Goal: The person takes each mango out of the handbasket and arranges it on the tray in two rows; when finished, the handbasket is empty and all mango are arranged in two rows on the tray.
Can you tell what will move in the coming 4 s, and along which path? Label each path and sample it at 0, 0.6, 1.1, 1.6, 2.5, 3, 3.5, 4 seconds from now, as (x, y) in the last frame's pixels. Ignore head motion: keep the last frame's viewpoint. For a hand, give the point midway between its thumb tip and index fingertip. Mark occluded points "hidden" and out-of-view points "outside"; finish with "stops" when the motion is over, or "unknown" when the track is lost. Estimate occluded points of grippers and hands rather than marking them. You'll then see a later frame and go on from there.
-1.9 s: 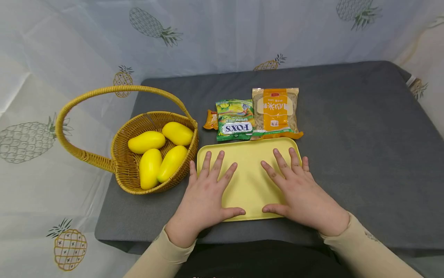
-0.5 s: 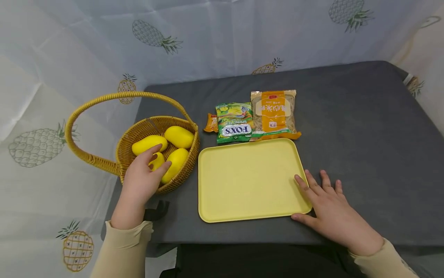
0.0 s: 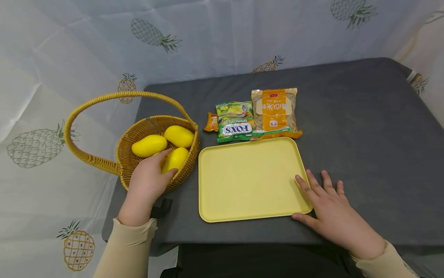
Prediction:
yellow mango: (176, 163) (174, 159) (175, 151) (227, 157) (281, 158) stops
left hand: (172, 160) (171, 158) (169, 151) (220, 155) (279, 152) (276, 154) (226, 152) (158, 151)

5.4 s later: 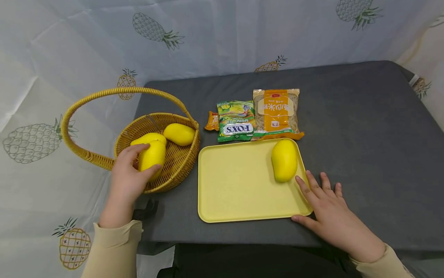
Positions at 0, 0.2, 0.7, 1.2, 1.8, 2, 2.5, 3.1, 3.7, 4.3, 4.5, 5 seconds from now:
yellow mango: (152, 158) (153, 155) (200, 159) (221, 161) (224, 161) (224, 161) (226, 162) stops
left hand: (152, 156) (152, 151) (199, 158) (223, 158) (227, 155) (227, 153) (223, 153) (173, 134) (146, 127) (152, 139) stops

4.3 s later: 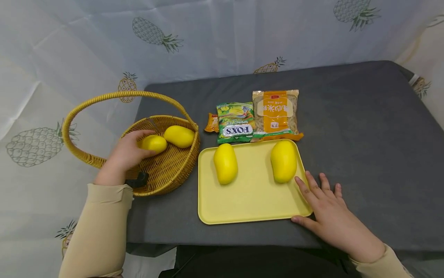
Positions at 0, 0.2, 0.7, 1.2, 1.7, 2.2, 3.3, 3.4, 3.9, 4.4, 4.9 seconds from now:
yellow mango: (152, 144) (153, 145) (153, 146) (154, 134) (163, 131) (216, 162) (257, 187) stops
left hand: (153, 141) (152, 144) (151, 144) (149, 130) (157, 129) (212, 161) (260, 185) (260, 185) (257, 185) (240, 168) (162, 116)

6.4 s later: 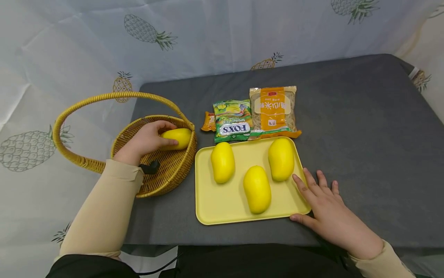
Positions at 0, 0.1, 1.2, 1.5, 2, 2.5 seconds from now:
yellow mango: (176, 139) (175, 138) (160, 139) (180, 176) (197, 193) (202, 193)
left hand: (175, 135) (174, 135) (155, 134) (173, 169) (194, 189) (197, 190)

